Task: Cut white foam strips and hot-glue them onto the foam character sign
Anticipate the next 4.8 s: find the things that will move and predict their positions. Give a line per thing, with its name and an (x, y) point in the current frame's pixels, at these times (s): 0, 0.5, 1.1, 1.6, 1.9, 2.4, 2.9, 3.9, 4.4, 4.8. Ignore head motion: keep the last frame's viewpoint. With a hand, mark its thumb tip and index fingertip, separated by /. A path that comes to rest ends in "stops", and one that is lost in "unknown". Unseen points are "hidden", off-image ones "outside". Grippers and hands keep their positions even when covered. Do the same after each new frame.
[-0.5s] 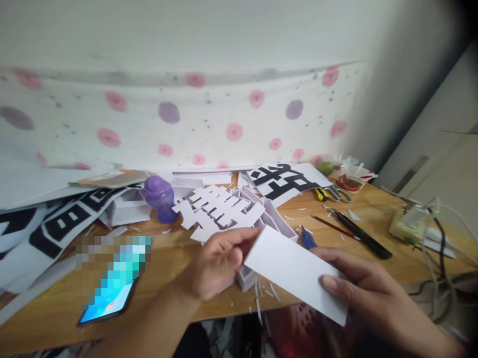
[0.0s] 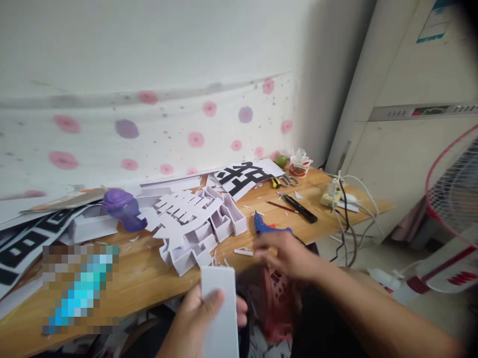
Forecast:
large white foam strip: (220, 310) (262, 349) (214, 319) (220, 342) (222, 351) outside outside (124, 311) (131, 303) (130, 304)
black utility knife: (300, 208) (292, 202) (263, 306) (260, 329) (257, 326) (252, 321) (228, 322) (177, 333) (155, 321) (153, 318)
left hand: (224, 292)/(230, 296) outside/(254, 319) (228, 342)/(211, 291) outside/(222, 310) outside/(224, 317) outside/(222, 333) outside (95, 356)/(107, 307) (110, 344)/(116, 302) (107, 343)/(118, 301)
right hand: (256, 256)/(255, 257) (294, 207)/(298, 204) (265, 310)/(246, 289) (253, 314)/(261, 320) (247, 311)/(257, 315) (244, 310)/(251, 318) (229, 328)/(232, 332) (157, 328)/(162, 309) (140, 319)/(152, 294) (141, 317)/(148, 294)

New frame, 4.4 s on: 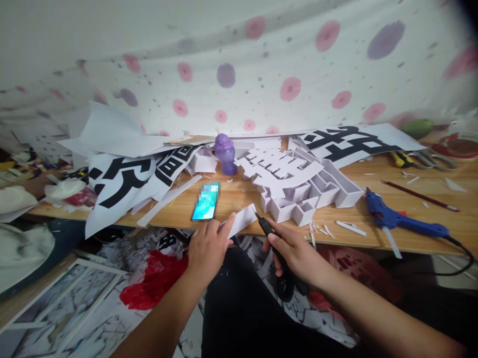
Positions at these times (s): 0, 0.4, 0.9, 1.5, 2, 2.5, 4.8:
large white foam strip: (240, 221) (240, 221) (240, 221) (241, 220) (236, 222) (301, 266) hidden
black utility knife: (273, 242) (267, 239) (266, 241) (267, 247) (285, 277) (359, 259) hidden
left hand: (228, 240)/(232, 215) (228, 238)/(233, 215) (228, 237)/(232, 214) (227, 236)/(232, 213) (227, 240)/(226, 214) (268, 282)/(282, 244) unknown
right hand: (267, 235)/(262, 221) (261, 233)/(256, 220) (261, 237)/(257, 221) (262, 245)/(259, 231) (270, 256)/(262, 240) (336, 253)/(332, 250) unknown

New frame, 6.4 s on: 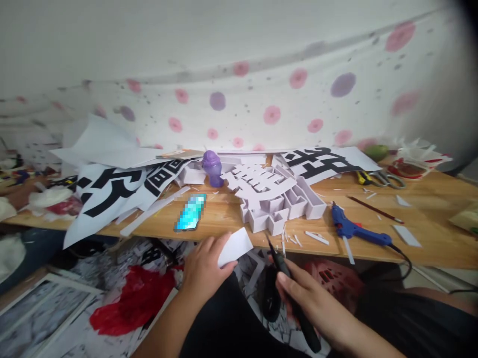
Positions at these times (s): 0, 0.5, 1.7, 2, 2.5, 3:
large white foam strip: (235, 248) (231, 250) (225, 245) (235, 255) (282, 278) (288, 278)
black utility knife: (289, 285) (259, 273) (266, 286) (301, 261) (317, 249) (322, 259)
left hand: (228, 257)/(228, 232) (225, 258)/(226, 235) (216, 251)/(215, 231) (228, 265)/(230, 236) (274, 295)/(278, 255) (285, 301)/(282, 256)
right hand: (277, 271)/(270, 266) (247, 265)/(249, 276) (259, 293)/(256, 295) (281, 259)/(277, 257) (305, 258)/(299, 258) (306, 255)/(299, 255)

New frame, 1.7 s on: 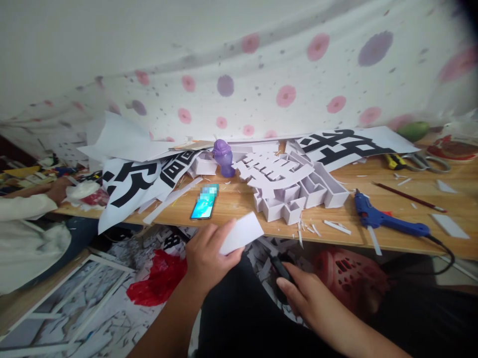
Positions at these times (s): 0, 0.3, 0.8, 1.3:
large white foam strip: (240, 234) (252, 244) (303, 268) (309, 268)
black utility knife: (284, 274) (322, 251) (343, 239) (348, 249)
left hand: (232, 240)/(230, 220) (244, 253)/(246, 225) (293, 284)/(297, 245) (306, 290)/(302, 246)
right hand: (278, 280)/(273, 282) (301, 249)/(295, 246) (330, 249)/(320, 248) (330, 245)/(320, 244)

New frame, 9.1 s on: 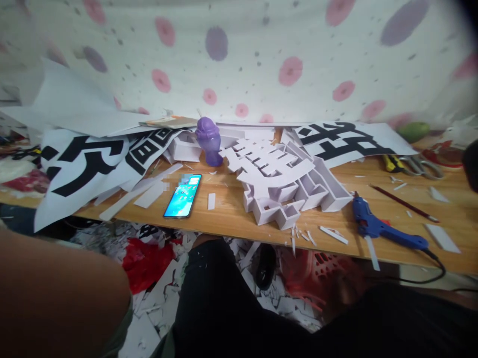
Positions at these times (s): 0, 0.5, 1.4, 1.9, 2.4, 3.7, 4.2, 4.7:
black utility knife: hidden hidden (347, 297) (361, 329) (343, 304) (320, 312) (319, 312) (335, 313)
small white foam piece: (211, 201) (211, 203) (277, 248) (284, 266) (274, 304) (266, 301) (265, 278) (273, 280)

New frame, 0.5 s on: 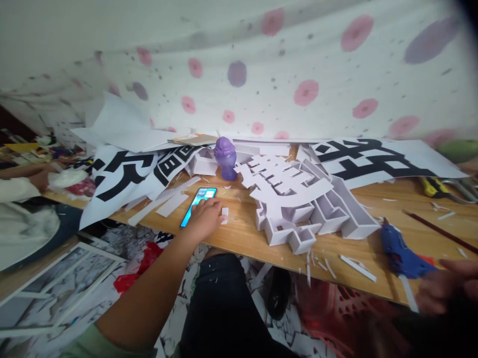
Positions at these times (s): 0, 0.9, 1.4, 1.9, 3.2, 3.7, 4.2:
black utility knife: hidden (373, 352) outside outside outside outside outside
small white foam piece: (224, 216) (291, 274) (299, 296) (287, 341) (277, 335) (277, 307) (285, 311)
left hand: (224, 216)/(225, 209) (329, 301)/(321, 280) (358, 344)/(348, 327) outside outside (302, 340)/(291, 328) (312, 346)/outside

